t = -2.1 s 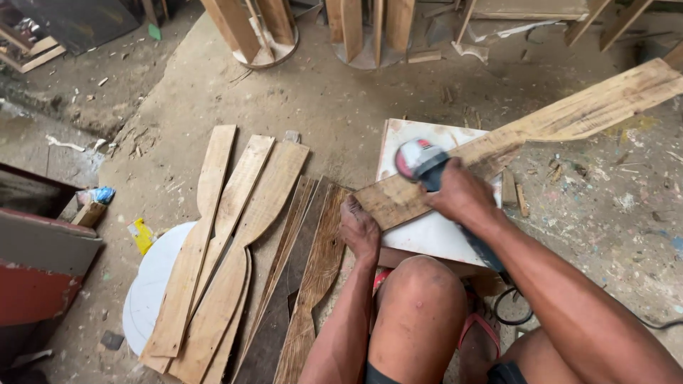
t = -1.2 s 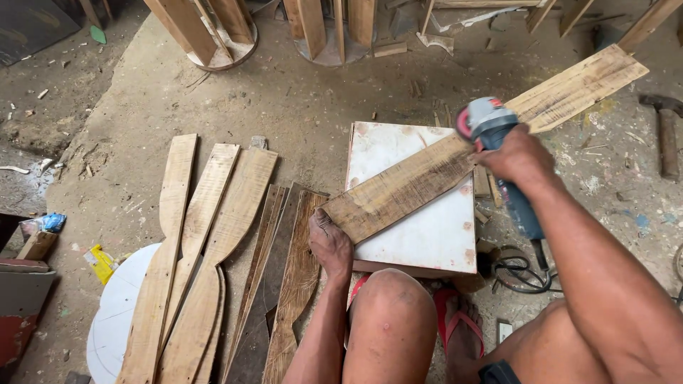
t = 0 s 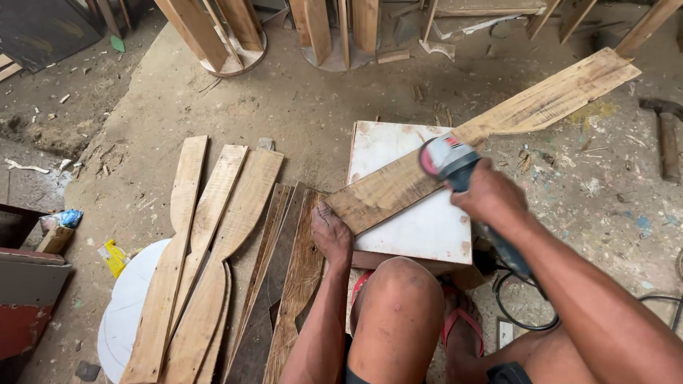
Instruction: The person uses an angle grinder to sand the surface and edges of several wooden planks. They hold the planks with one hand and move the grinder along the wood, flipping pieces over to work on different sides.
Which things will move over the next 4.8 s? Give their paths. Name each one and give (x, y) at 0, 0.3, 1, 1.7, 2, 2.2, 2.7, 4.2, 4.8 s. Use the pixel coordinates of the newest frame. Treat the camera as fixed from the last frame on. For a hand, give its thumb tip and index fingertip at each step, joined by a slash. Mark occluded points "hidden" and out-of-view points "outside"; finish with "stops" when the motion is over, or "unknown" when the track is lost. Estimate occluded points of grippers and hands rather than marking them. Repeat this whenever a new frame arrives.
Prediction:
blue and silver angle grinder: (473, 197) (498, 189) (496, 180) (516, 175) (481, 197) (451, 206) (496, 183) (529, 154) (494, 200)
left hand: (331, 213)/(328, 205) (334, 216)/(329, 203) (329, 204)/(334, 213) (324, 200)/(334, 210) (325, 204)/(330, 210) (327, 203)/(332, 209) (330, 211)/(323, 204) (323, 203)/(335, 211) (323, 203)/(331, 209)
right hand: (452, 199)/(484, 178) (475, 184)/(504, 170) (479, 181)/(505, 162) (493, 179)/(526, 160) (467, 210)/(487, 182) (432, 221)/(459, 187) (481, 183)/(504, 163) (505, 155)/(540, 138) (468, 204)/(497, 182)

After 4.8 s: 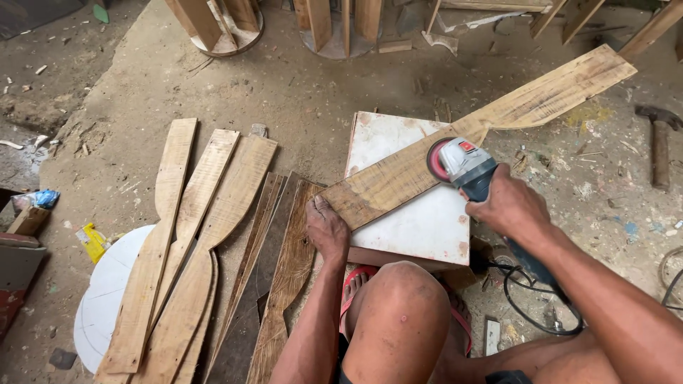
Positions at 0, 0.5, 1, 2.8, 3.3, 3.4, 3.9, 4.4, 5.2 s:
blue and silver angle grinder: (493, 201) (431, 226) (487, 205) (637, 233) (621, 219) (618, 217) (602, 203) (553, 193) (463, 154)
long notched wooden plank: (478, 123) (480, 124) (477, 124) (335, 135) (193, 66) (270, 148) (350, 209) (348, 227) (343, 243)
left hand: (318, 198)/(325, 204) (320, 203)/(319, 201) (317, 198)/(315, 201) (347, 144)/(318, 140) (243, 79)/(222, 92) (296, 144)/(279, 154) (383, 214)/(376, 221) (395, 218)/(382, 193) (403, 213)/(397, 187)
right hand: (467, 204)/(497, 183) (411, 240)/(433, 209) (465, 207)/(496, 187) (663, 209)/(642, 196) unknown

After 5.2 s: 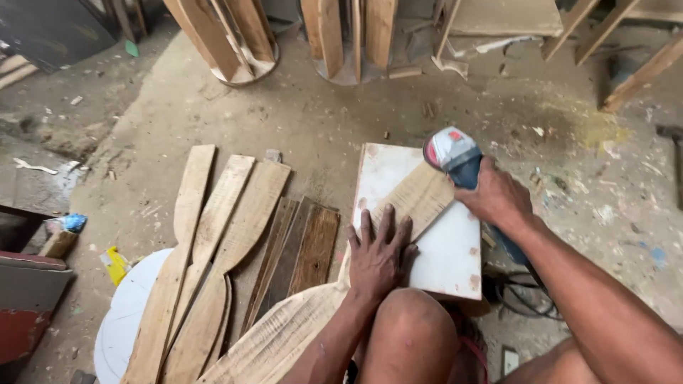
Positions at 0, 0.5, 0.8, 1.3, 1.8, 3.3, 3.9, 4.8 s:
blue and silver angle grinder: (477, 187) (483, 172) (474, 177) (468, 174) (487, 160) (515, 170) (505, 190) (508, 185)
right hand: (456, 190)/(487, 175) (461, 171)/(486, 157) (458, 180)/(479, 165) (451, 181)/(471, 165) (469, 168)/(488, 153) (496, 167)/(525, 152) (484, 194)/(510, 179) (486, 186)/(513, 171)

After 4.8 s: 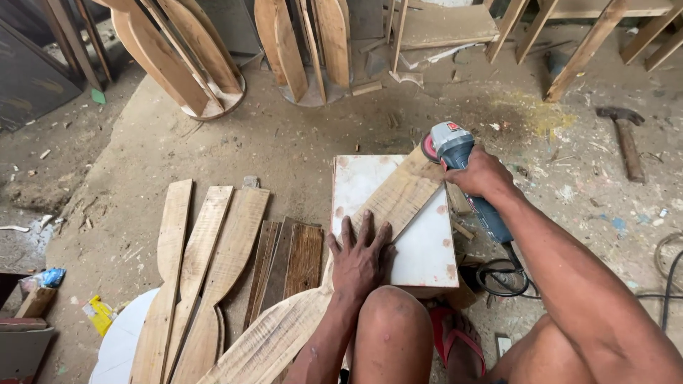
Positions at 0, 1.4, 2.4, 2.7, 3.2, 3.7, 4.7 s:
blue and silver angle grinder: (470, 176) (463, 185) (478, 178) (500, 192) (508, 186) (496, 186) (498, 185)
right hand: (450, 179)/(472, 163) (446, 190)/(463, 174) (456, 178)/(478, 162) (475, 193)/(491, 179) (489, 187)/(508, 175) (473, 191)/(497, 175) (476, 189)/(497, 172)

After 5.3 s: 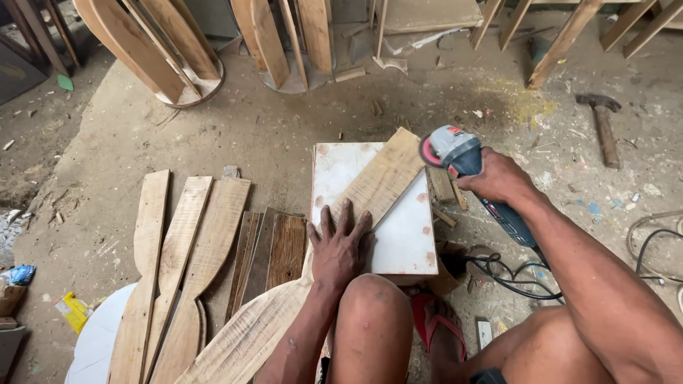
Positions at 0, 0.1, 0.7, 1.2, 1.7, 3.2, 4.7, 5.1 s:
blue and silver angle grinder: (478, 181) (473, 185) (450, 213) (535, 180) (405, 221) (456, 171) (478, 153) (505, 129)
long notched wooden plank: (316, 277) (316, 279) (319, 274) (304, 279) (321, 228) stops
left hand: (373, 239)/(368, 215) (373, 240)/(369, 215) (372, 247)/(355, 224) (303, 292)/(297, 270) (322, 237)/(316, 235) (314, 241)/(311, 239) (317, 241)/(314, 241) (320, 247)/(308, 243)
right hand: (459, 187)/(478, 168) (456, 191)/(472, 171) (437, 231)/(455, 204) (513, 193)/(528, 164) (390, 237)/(409, 206) (439, 173)/(461, 153) (462, 154)/(486, 138) (485, 123)/(512, 111)

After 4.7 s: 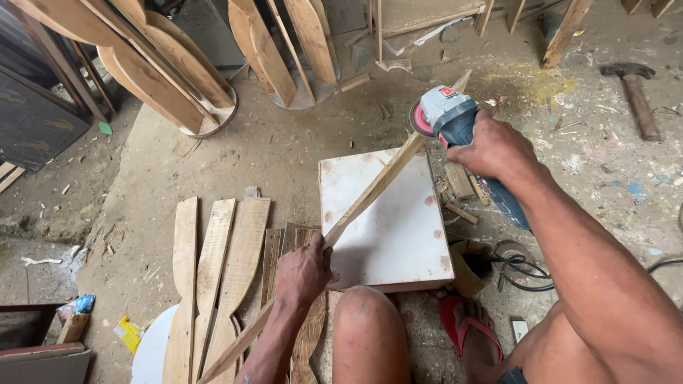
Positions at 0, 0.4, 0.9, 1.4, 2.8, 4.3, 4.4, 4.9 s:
blue and silver angle grinder: (472, 149) (500, 120) (546, 105) (527, 115) (457, 175) (453, 185) (432, 196) (460, 179)
long notched wooden plank: (329, 241) (327, 244) (322, 261) (321, 267) (318, 263) (323, 252) (325, 246) (331, 241)
left hand: (323, 253)/(321, 253) (329, 258)/(317, 255) (317, 273)/(309, 280) (319, 274)/(309, 283) (316, 272)/(307, 278) (314, 261)/(315, 261) (318, 262)/(315, 260) (327, 253)/(324, 250)
right hand: (454, 153)/(479, 132) (478, 117)/(507, 101) (524, 106)/(554, 87) (504, 114)/(536, 96) (450, 186)/(465, 159) (436, 189)/(459, 166) (416, 205)/(437, 179) (436, 187)/(460, 169)

